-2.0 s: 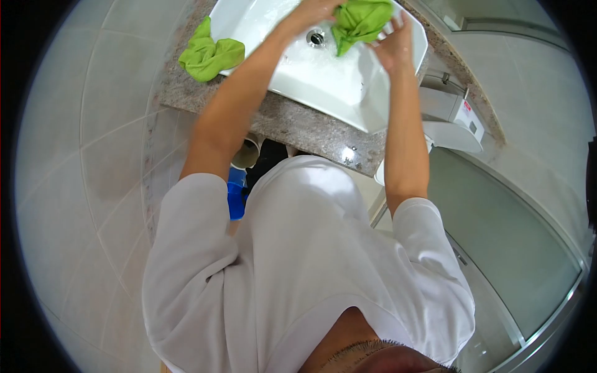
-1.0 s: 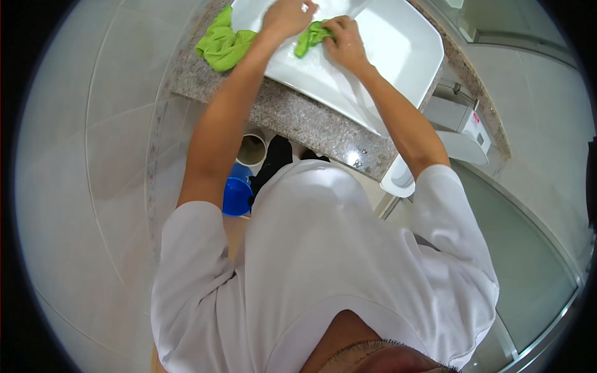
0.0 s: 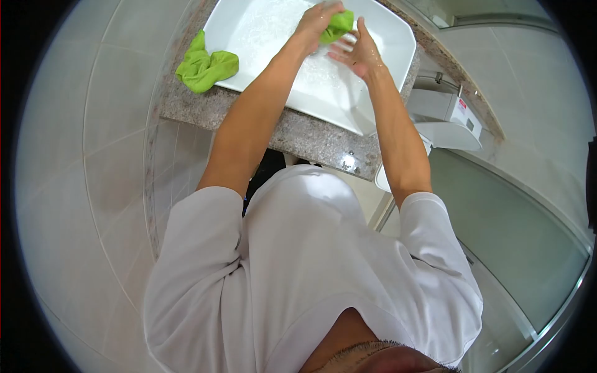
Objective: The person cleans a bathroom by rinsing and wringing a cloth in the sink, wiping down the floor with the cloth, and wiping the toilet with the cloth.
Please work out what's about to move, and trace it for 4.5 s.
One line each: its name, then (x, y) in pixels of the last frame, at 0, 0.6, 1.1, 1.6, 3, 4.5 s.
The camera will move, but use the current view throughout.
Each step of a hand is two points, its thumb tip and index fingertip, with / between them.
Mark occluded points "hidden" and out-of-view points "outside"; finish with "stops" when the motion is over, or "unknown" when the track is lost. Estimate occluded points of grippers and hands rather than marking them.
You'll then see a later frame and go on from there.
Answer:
green cloth: (338, 26) (333, 27) (346, 29) (353, 29) (311, 16) (363, 35)
left hand: (340, 4)/(347, 11) (331, 11)/(333, 10) (340, 4)/outside (365, 23)/(358, 18) (305, 31)/(306, 18) outside
right hand: (355, 20)/(341, 26) (354, 16)/(330, 10) (353, 14)/(331, 12) (362, 8)/(336, 7) outside (351, 23)/(353, 32)

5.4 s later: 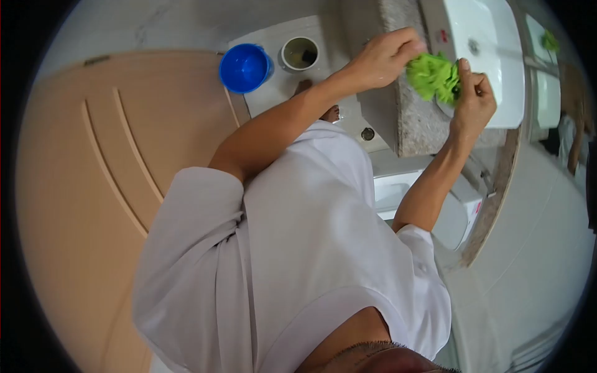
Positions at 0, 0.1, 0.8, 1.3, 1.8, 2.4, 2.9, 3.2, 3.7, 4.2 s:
green cloth: (434, 77) (380, 60) (256, 101) (248, 111) (246, 129) (255, 114) (305, 115) (305, 149) (336, 188) (352, 238)
blue plastic bucket: (246, 68) (246, 68) (246, 68) (245, 64) (268, 71) (362, 187) (335, 249) (313, 274) (312, 293) (323, 290)
left hand: (417, 45)/(415, 44) (348, 27)/(359, 36) (252, 93)/(255, 96) (248, 100)/(249, 106) (255, 114)/(250, 109) (271, 109)/(268, 110) (319, 118)/(317, 113) (316, 160)/(317, 147) (333, 195)/(333, 186) (356, 240)/(358, 233)
right hand: (457, 61)/(456, 76) (414, 46)/(418, 65) (266, 68)/(273, 73) (268, 71)/(271, 75) (300, 90)/(300, 97) (356, 210)/(352, 210) (309, 244)/(311, 243) (296, 255)/(295, 251) (299, 266)/(299, 263) (310, 264)/(309, 262)

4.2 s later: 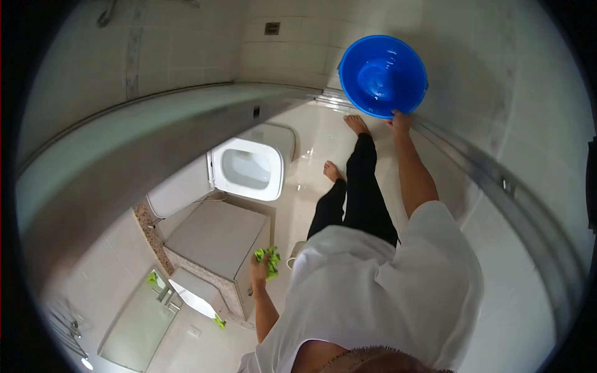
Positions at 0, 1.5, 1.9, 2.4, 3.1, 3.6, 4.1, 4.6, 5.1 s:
green cloth: (270, 260) hidden (280, 277) (277, 264) (274, 293) (289, 289) (308, 284) (320, 253) (318, 256)
blue plastic bucket: (382, 76) (230, 44) (230, 44) (230, 44) hidden hidden hidden hidden hidden
off-white plastic pail: (298, 254) (298, 254) (298, 254) (298, 254) (298, 254) (298, 254) (298, 254) (283, 257) (278, 246)
left hand: (266, 251)/(265, 249) (275, 266)/(277, 267) (277, 265)/(275, 266) (266, 264)/(267, 261) (268, 295)/(267, 292) (293, 300)/(294, 298) (308, 285)/(312, 285) (317, 255)/(318, 258) (313, 255)/(314, 260)
right hand: (391, 105)/(390, 106) (275, 66)/(279, 63) (330, 86)/(333, 88) (373, 131)/(373, 132) (256, 200)/(261, 197) (244, 264)/(248, 260) (275, 274)/(277, 269) (279, 262)/(275, 267) (272, 254)/(269, 250)

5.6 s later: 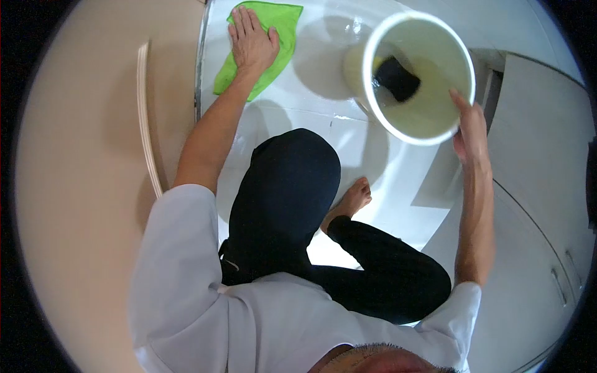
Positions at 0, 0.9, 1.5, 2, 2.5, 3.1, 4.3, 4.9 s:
green cloth: (261, 47) (305, 79) (423, 150) (379, 76) (474, 93) (444, 161) (360, 85) (321, 92)
off-white plastic pail: (415, 78) outside outside outside outside outside outside outside
left hand: (272, 26)/(250, 8) (250, 27)/(254, 20) (263, 28)/(256, 13) (267, 27)/(260, 17) (278, 26)/(269, 23) (273, 30)/(258, 24) (267, 24)/(259, 9) outside
right hand: (452, 87)/(444, 90) (281, 77)/(288, 54) (434, 144)/(445, 156) (352, 76)/(364, 54) (466, 62)/(479, 67) (443, 138)/(444, 151) (342, 101)/(349, 70) (309, 112)/(316, 83)

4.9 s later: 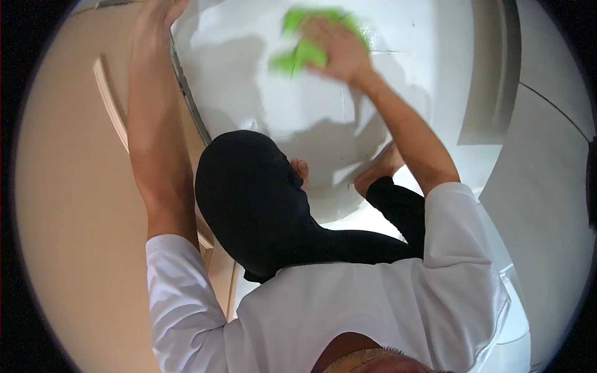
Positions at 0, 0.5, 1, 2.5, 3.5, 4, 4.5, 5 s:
green cloth: (315, 39) (262, 106) (219, 14) hidden (381, 182) (423, 164) outside (461, 156)
left hand: outside outside (237, 125)/(223, 117) (220, 135)/(218, 124) (229, 127)/(218, 122) (235, 125)/(223, 122) stops
right hand: (310, 64)/(306, 31) (261, 130)/(234, 116) (186, 44)/(178, 23) (274, 105)/(277, 76) (365, 170)/(387, 170) (409, 151)/(430, 152) outside (460, 135)/(466, 148)

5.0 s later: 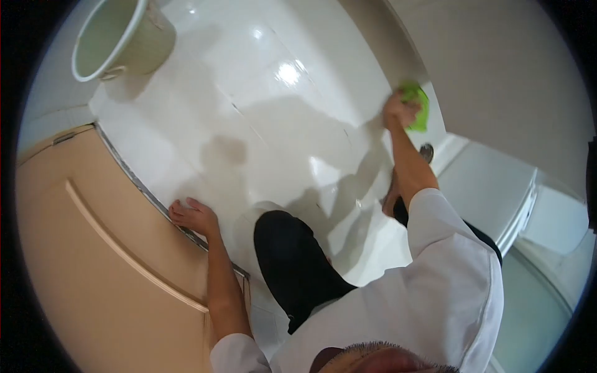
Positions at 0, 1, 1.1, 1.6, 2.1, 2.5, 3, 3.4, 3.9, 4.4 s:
green cloth: (415, 105) (298, 227) (300, 234) (259, 255) (376, 111) (262, 199) (418, 112) (427, 94) (480, 122) hidden
left hand: (187, 196)/(176, 198) (188, 196)/(176, 199) (189, 195)/(177, 197) (168, 193)/(172, 191) (200, 146)/(193, 142) (214, 106)/(201, 99) (263, 112)/(250, 96) (376, 83)/(368, 68) (399, 106)/(382, 90) (404, 106)/(393, 84)
right hand: (399, 87)/(416, 95) (300, 253)/(293, 236) (300, 256)/(290, 241) (264, 267)/(247, 263) (348, 114)/(363, 95) (266, 222)/(254, 213) (394, 105)/(403, 97) (418, 97)/(419, 82) (480, 95)/(487, 101) (472, 117)/(478, 119)

